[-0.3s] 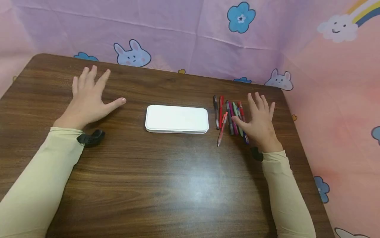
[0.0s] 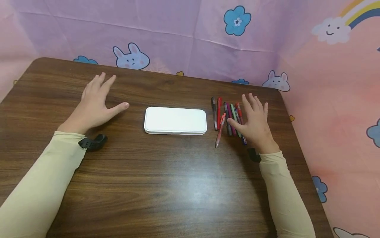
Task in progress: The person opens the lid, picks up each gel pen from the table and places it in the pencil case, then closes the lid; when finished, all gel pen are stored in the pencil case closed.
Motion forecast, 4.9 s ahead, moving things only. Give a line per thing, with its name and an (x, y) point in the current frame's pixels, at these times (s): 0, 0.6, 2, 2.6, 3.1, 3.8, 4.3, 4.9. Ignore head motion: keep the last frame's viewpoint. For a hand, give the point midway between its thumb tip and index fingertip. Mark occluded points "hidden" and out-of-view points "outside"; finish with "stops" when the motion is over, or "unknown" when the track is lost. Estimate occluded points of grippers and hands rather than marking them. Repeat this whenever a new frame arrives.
white pencil case with hinged lid: (176, 121) (176, 121) (174, 119) (175, 118) (176, 117) (177, 109) stops
left hand: (114, 89) (136, 110) (150, 118) (148, 115) (147, 117) stops
right hand: (230, 107) (207, 116) (182, 125) (185, 121) (195, 114) (200, 87) (196, 89) (197, 91)

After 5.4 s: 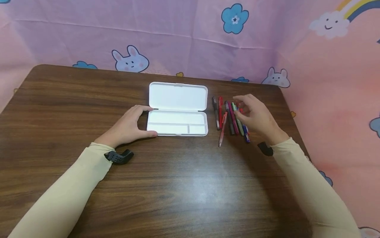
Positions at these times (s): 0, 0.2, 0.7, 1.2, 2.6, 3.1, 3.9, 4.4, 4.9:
clear gel pen with red cap: (242, 112) (242, 112) (242, 112) (243, 114) (244, 115) (247, 115) (252, 114) (240, 97) (201, 93)
right hand: (227, 106) (236, 116) (238, 127) (244, 128) (248, 128) (252, 127) (263, 122) (252, 108) (217, 101)

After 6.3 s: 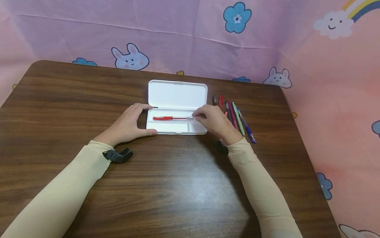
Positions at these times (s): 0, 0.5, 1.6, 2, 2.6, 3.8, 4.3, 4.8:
clear gel pen with blue cap: (247, 127) (247, 127) (247, 127) (247, 127) (247, 127) (247, 124) (249, 127) (255, 120)
right hand: (189, 117) (189, 119) (202, 106) (211, 98) (251, 114) (248, 136) (253, 138) (261, 129)

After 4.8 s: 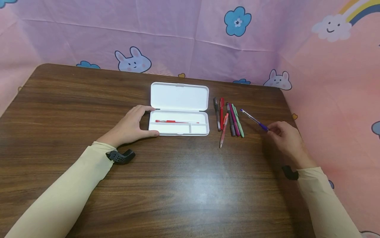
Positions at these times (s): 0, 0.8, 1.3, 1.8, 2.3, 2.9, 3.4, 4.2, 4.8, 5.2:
clear gel pen with blue cap: (256, 121) (221, 103) (191, 100) (175, 101) (177, 115) (176, 119) (177, 117) (177, 120) stops
right hand: (262, 130) (232, 111) (205, 107) (189, 105) (187, 115) (185, 118) (186, 119) (187, 119) (218, 111) (236, 124)

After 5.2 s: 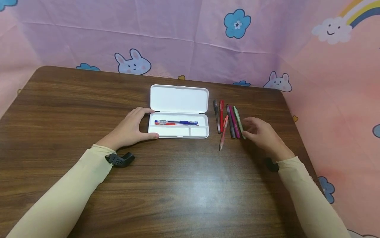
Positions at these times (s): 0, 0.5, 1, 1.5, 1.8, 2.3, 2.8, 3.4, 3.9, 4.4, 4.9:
mint green gel pen: (239, 122) (239, 121) (241, 119) (238, 119) (238, 119) (238, 119) (236, 114) (221, 107) (200, 103) (180, 111) (176, 118)
right hand: (236, 126) (236, 130) (239, 131) (238, 131) (239, 131) (240, 131) (242, 123) (228, 116) (211, 111) (192, 115) (186, 119)

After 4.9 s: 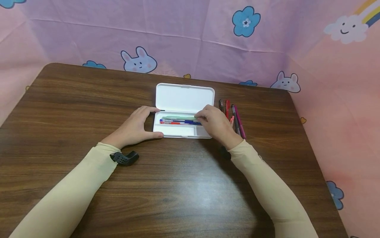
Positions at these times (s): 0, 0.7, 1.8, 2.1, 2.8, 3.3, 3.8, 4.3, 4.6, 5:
right hand: (191, 119) (189, 118) (231, 112) (236, 117) (236, 121) (237, 127) (239, 124) (241, 126) (241, 127) (245, 126)

